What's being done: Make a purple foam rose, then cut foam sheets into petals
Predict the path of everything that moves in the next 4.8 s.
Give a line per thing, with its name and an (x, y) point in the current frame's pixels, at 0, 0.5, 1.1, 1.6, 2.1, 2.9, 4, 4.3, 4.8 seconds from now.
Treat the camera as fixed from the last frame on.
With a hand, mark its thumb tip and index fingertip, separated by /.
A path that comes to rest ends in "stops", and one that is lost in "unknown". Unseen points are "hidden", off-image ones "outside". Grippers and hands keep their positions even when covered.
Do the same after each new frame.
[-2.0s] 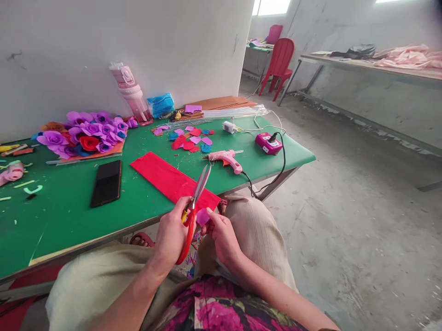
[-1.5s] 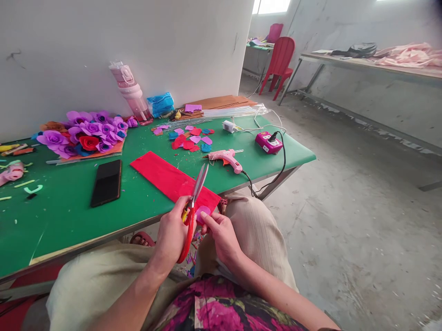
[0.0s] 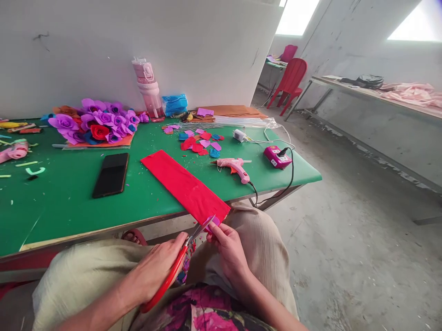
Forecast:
red-handled scissors: (182, 252) (185, 249) (185, 249) (185, 247) (185, 241) (183, 236) (154, 218) (158, 203) (117, 213)
purple foam petal: (213, 223) (213, 223) (213, 224) (213, 224) (213, 225) (219, 231) (227, 191) (233, 170) (176, 159)
long red foam sheet: (185, 187) (185, 187) (185, 187) (186, 187) (186, 187) (188, 189) (186, 175) (185, 165) (150, 155)
left hand: (176, 261)/(186, 251) (177, 260)/(188, 248) (177, 261)/(186, 255) (180, 257)/(182, 257) (174, 248)/(181, 248) (183, 236)/(185, 242) (161, 232)/(163, 229) (166, 226)/(175, 221) (113, 240)/(139, 213)
right hand: (210, 222)/(207, 232) (211, 221)/(208, 233) (212, 223)/(208, 232) (213, 222)/(210, 233) (212, 222)/(209, 233) (220, 227)/(216, 234) (227, 188)/(221, 192) (229, 168)/(220, 169) (168, 155)/(166, 158)

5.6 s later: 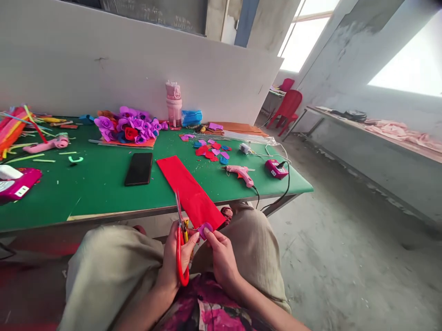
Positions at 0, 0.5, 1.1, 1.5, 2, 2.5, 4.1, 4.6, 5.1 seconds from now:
red-handled scissors: (182, 234) (193, 231) (183, 254) (192, 252) (202, 241) (200, 248) (198, 237) (202, 232) (206, 227)
purple foam petal: (205, 230) (211, 229) (228, 224) (232, 223) (234, 220) (233, 222) (232, 222) (238, 224) (242, 228)
long red foam sheet: (190, 192) (194, 190) (200, 190) (203, 189) (205, 187) (204, 187) (205, 186) (207, 188) (208, 190)
left hand: (199, 229)/(191, 222) (210, 229)/(204, 224) (181, 258)/(190, 247) (183, 254)/(194, 250) (202, 242)/(206, 241) (194, 249)/(202, 245) (194, 244)/(197, 242) unknown
right hand: (205, 229)/(206, 241) (212, 228)/(210, 237) (230, 219)/(225, 220) (234, 218)/(228, 218) (236, 215)/(230, 215) (234, 216)/(228, 216) (234, 217)/(228, 218) (237, 219)/(234, 223) (240, 224)/(236, 224)

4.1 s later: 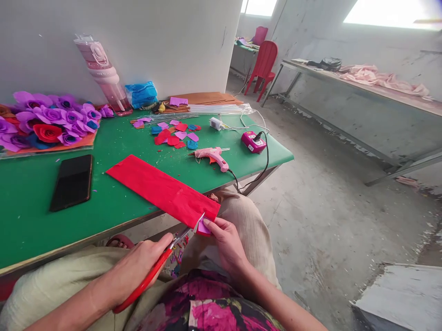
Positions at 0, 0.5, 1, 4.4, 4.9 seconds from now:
red-handled scissors: (167, 252) (169, 247) (171, 241) (135, 191) (133, 181)
purple foam petal: (203, 225) (209, 228) (213, 234) (175, 167) (178, 155)
long red foam sheet: (162, 190) (164, 193) (165, 196) (122, 170) (116, 166)
right hand: (204, 220)/(199, 221) (207, 223)/(205, 227) (210, 229)/(206, 229) (160, 162)/(168, 168) (170, 149)/(173, 153)

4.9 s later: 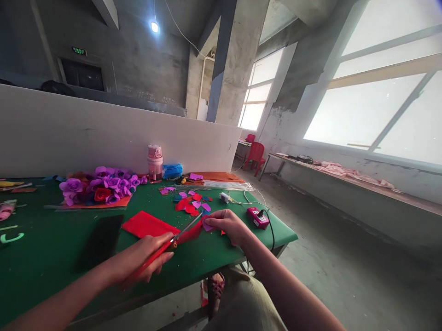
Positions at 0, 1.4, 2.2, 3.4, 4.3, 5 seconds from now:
red-handled scissors: (170, 243) (150, 230) (130, 241) (133, 242) (139, 243) (143, 240)
purple foam petal: (207, 224) (191, 217) (151, 239) (154, 240) (152, 255) (157, 250)
long red foam sheet: (153, 227) (170, 218) stops
small red foam piece: hidden hidden hidden (167, 229) (158, 241) (190, 213)
left hand: (175, 255)/(174, 253) (164, 231)/(161, 225) (147, 241)/(144, 229) (153, 239)/(146, 231) (155, 247)/(152, 234) (148, 249)/(148, 236)
right hand: (204, 220)/(203, 223) (191, 211)/(191, 211) (155, 230)/(153, 237) (171, 223)/(171, 229) (150, 248)/(158, 247) (187, 214)/(190, 215)

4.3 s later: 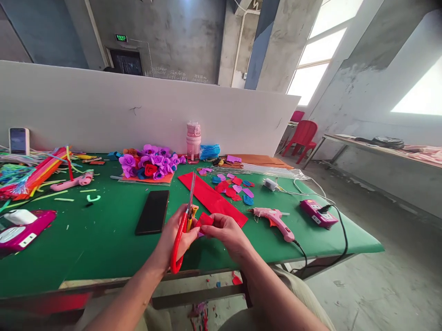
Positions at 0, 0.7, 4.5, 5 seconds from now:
red-handled scissors: (186, 220) (189, 217) (221, 159) (202, 207)
purple foam petal: (200, 234) (203, 229) hidden (212, 231)
small red foam piece: (205, 221) (238, 196) (234, 220) (220, 224)
left hand: (202, 227)/(198, 212) (194, 226)/(193, 214) (225, 166)/(222, 159) (214, 223)/(215, 210)
right hand: (199, 227)/(205, 227) (236, 197)/(237, 198) (233, 218)/(229, 223) (216, 222)/(215, 227)

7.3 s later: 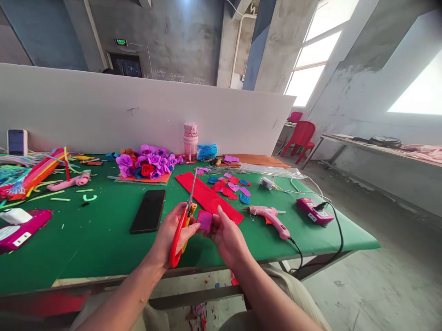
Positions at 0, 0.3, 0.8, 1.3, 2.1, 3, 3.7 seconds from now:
red-handled scissors: (186, 215) (189, 216) (192, 237) (194, 238) (186, 227) (197, 236) (198, 236)
purple foam petal: (204, 220) (208, 220) (221, 215) (219, 218) stops
left hand: (203, 223)/(197, 210) (206, 223)/(200, 212) (190, 241)/(196, 240) (186, 243)/(197, 233) (195, 232)/(196, 222) (185, 242)/(200, 227) (187, 240)/(201, 229)
right hand: (217, 206)/(206, 219) (207, 215)/(202, 220) (221, 209)/(216, 211) (216, 211)/(211, 214) (215, 211)/(212, 215) (218, 210)/(213, 212) (216, 213)/(211, 215)

